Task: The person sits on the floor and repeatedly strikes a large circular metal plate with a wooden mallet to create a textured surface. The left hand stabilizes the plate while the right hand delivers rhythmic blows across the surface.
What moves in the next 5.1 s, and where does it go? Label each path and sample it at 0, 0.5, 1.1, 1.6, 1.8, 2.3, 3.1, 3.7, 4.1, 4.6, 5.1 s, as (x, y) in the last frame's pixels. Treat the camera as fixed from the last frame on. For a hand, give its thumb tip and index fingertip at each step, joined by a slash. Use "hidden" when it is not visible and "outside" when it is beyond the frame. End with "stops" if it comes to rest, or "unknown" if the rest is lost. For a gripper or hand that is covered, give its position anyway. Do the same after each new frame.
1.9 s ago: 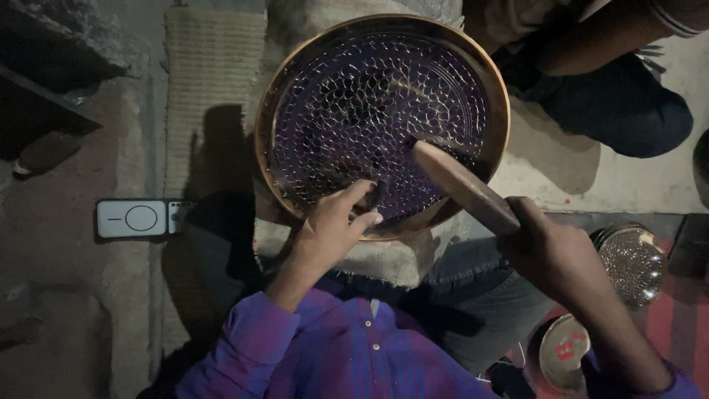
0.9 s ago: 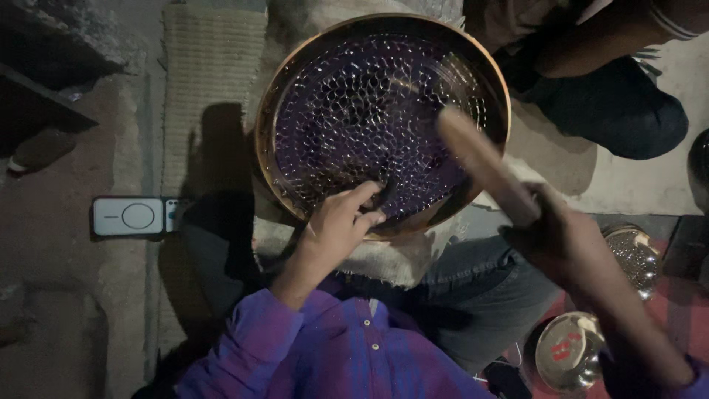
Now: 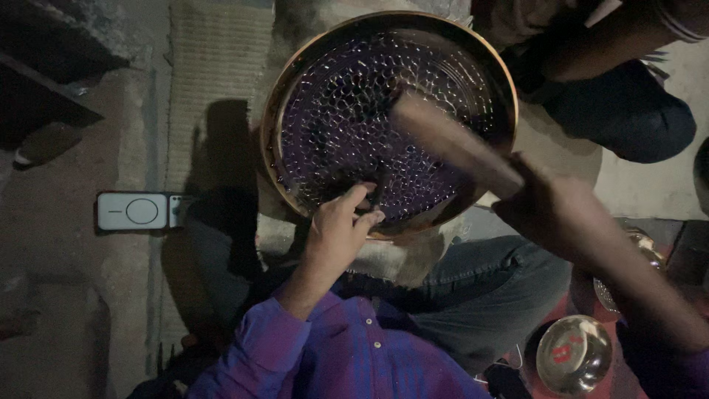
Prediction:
wooden mallet stick: (458, 145) (471, 121) (463, 194) (490, 171) (483, 189) (494, 169) (456, 136) (465, 187) (469, 176) (499, 175) (454, 168)
small dark metal punch: (378, 191) (347, 195) (374, 190) (376, 189) (379, 196) (377, 193) (362, 188) (376, 198) (383, 199) (386, 198) (382, 188)
left hand: (381, 214)/(372, 185) (366, 211)/(347, 194) (371, 210)/(373, 176) (376, 211)/(377, 179) (380, 213)/(383, 182) (379, 210)/(378, 179) (369, 209)/(358, 186) (386, 216)/(377, 185) (386, 218)/(383, 189) (389, 212)/(387, 188) (387, 208)/(377, 181)
right hand: (507, 212)/(505, 161) (490, 186)/(509, 143) (470, 261)/(485, 214) (483, 246)/(501, 199) (490, 256)/(508, 208) (490, 242)/(500, 199) (487, 206)/(490, 164) (497, 240)/(508, 203) (491, 234)/(506, 191) (509, 244)/(523, 200) (520, 214)/(510, 162)

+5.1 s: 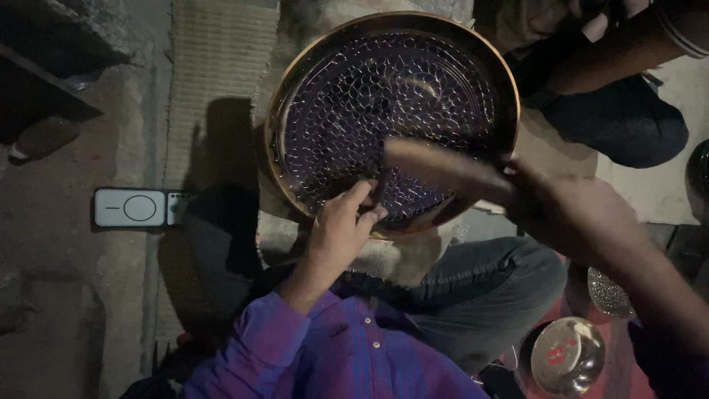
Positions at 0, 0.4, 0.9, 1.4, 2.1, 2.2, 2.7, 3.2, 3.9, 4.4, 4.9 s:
wooden mallet stick: (451, 171) (435, 159) (437, 157) (470, 134) (470, 188) (469, 187) (486, 189) (460, 158) (436, 165) (482, 154) (481, 169)
small dark metal punch: (379, 190) (368, 185) (372, 188) (355, 188) (376, 194) (377, 194) (386, 198) (370, 188) (366, 186) (357, 191) (366, 191)
left hand: (384, 209)/(374, 183) (380, 211)/(366, 192) (381, 212)/(366, 199) (372, 205)/(358, 190) (379, 213)/(378, 180) (380, 213)/(378, 180) (383, 215)/(390, 187) (374, 208)/(367, 184) (370, 211)/(359, 188) (369, 206)/(359, 184) (371, 211)/(366, 175)
right hand: (515, 218)/(506, 166) (500, 195)/(488, 144) (501, 194)/(493, 155) (496, 196)/(517, 152) (473, 253)/(494, 212) (482, 254)/(499, 211) (488, 258)/(499, 215) (489, 223)/(495, 184) (483, 214)/(492, 168) (500, 217)/(519, 176) (471, 236)/(489, 195)

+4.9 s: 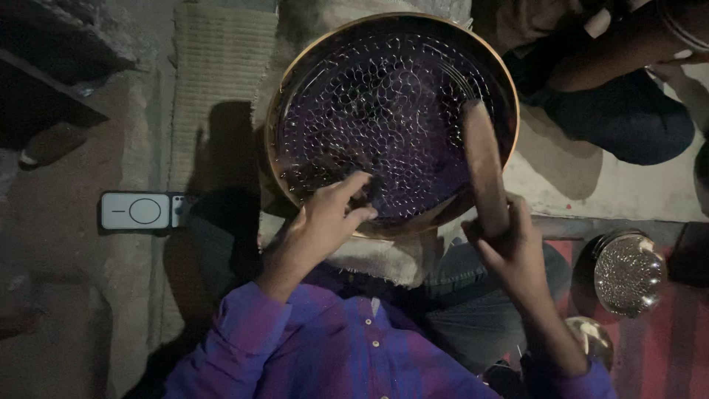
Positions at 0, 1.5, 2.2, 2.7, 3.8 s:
wooden mallet stick: (485, 168) (439, 157) (450, 151) (474, 139) (448, 201)
small dark metal punch: (370, 192) (369, 187) (374, 188) (338, 190) (386, 195)
left hand: (375, 212)/(370, 176) (374, 210)/(364, 185) (377, 214)/(369, 188) (352, 207)/(338, 182) (382, 214)/(388, 186)
right hand: (476, 237)/(494, 195) (490, 214)/(480, 154) (485, 215)/(483, 151) (472, 202)/(504, 151) (476, 256)/(492, 196)

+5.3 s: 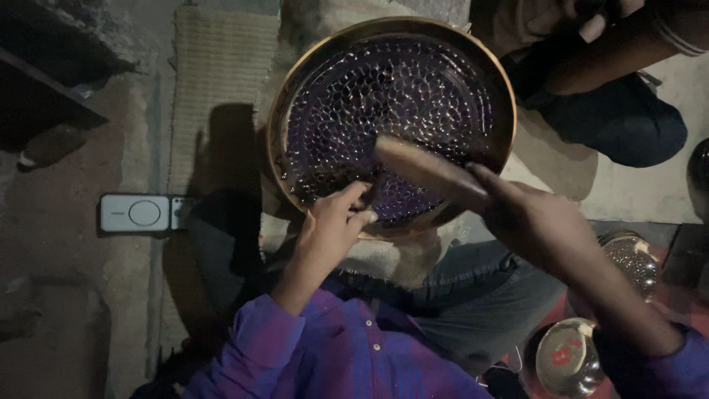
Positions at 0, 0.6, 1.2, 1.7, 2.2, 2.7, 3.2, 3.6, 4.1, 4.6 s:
wooden mallet stick: (433, 175) (473, 155) (489, 174) (482, 182) (460, 170) (439, 164) (431, 143) (460, 136) (461, 182) (493, 173)
small dark metal punch: (371, 192) (352, 189) (373, 194) (380, 195) (376, 190) (364, 185) (358, 186) (337, 186) (368, 196) (379, 192)
left hand: (372, 214)/(368, 188) (363, 208)/(353, 180) (374, 213)/(373, 183) (373, 214)/(379, 188) (373, 210)/(372, 181) (367, 206)/(358, 178) (365, 209)/(351, 189) (352, 204)/(338, 189) (376, 214)/(374, 180) (377, 213)/(379, 181)
right hand: (485, 214)/(475, 164) (454, 219)/(485, 166) (475, 252)/(506, 189) (478, 253)/(496, 195) (483, 234)/(493, 174) (490, 218)/(481, 157) (477, 206)/(471, 145) (478, 207)/(497, 148) (456, 246)/(485, 190) (470, 248)/(495, 195)

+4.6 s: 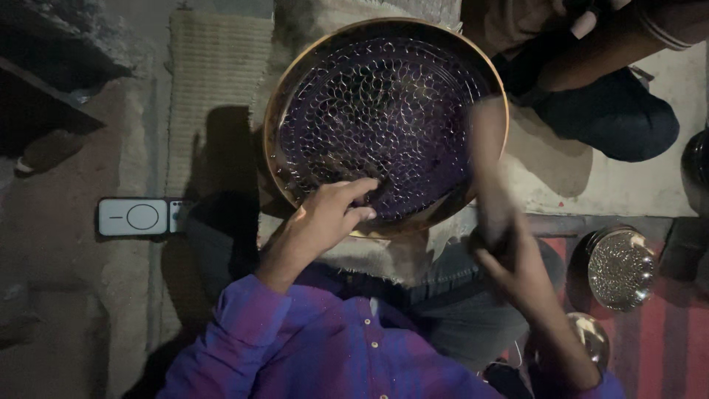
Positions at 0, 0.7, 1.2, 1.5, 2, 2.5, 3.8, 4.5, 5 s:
wooden mallet stick: (490, 172) (494, 166) (437, 171) (450, 161) (426, 175) (467, 185) (432, 156) (439, 129) (432, 174)
left hand: (374, 213)/(376, 181) (381, 209)/(380, 179) (372, 209)/(367, 179) (371, 210)/(367, 188) (370, 211)/(364, 189) (384, 217)/(376, 185) (381, 208)/(368, 182) (379, 211)/(365, 191) (382, 208)/(372, 189)
right hand: (468, 247)/(492, 193) (494, 243)/(506, 180) (494, 215)/(483, 161) (485, 234)/(478, 174) (480, 219)/(474, 179) (495, 242)/(505, 191) (489, 201)/(474, 144) (491, 197)/(480, 141) (496, 199)/(479, 152)

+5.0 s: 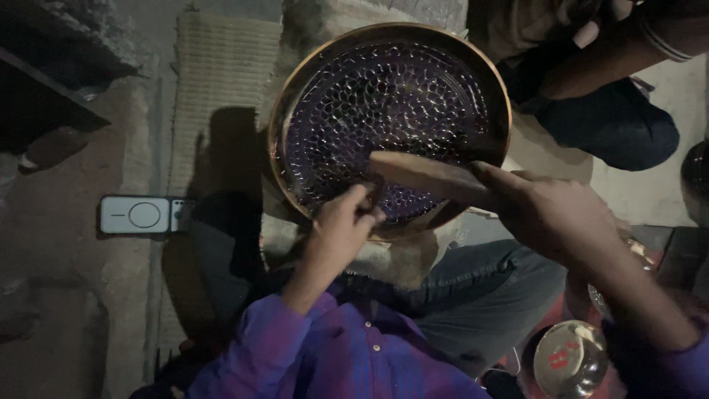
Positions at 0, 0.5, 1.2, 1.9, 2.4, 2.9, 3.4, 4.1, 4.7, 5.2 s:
wooden mallet stick: (433, 178) (426, 181) (438, 197) (444, 187) (449, 149) (438, 165) (464, 186) (458, 189) (461, 138) (450, 152)
small dark metal punch: (374, 195) (352, 193) (374, 197) (372, 193) (366, 188) (368, 192) (377, 193) (386, 200) (372, 189) (375, 191)
left hand: (383, 211)/(372, 192) (363, 211)/(351, 181) (370, 214)/(374, 189) (371, 210)/(370, 181) (369, 209)/(364, 185) (368, 214)/(365, 190) (380, 214)/(376, 183) (386, 217)/(388, 192) (378, 212)/(368, 186) (377, 213)/(371, 193)
right hand: (496, 204)/(480, 158) (443, 245)/(460, 189) (468, 259)/(489, 205) (485, 243)/(492, 184) (482, 218)/(484, 154) (477, 227)/(481, 162) (483, 253)/(497, 198) (487, 246)/(497, 198) (502, 215)/(503, 158) (494, 207)/(491, 153)

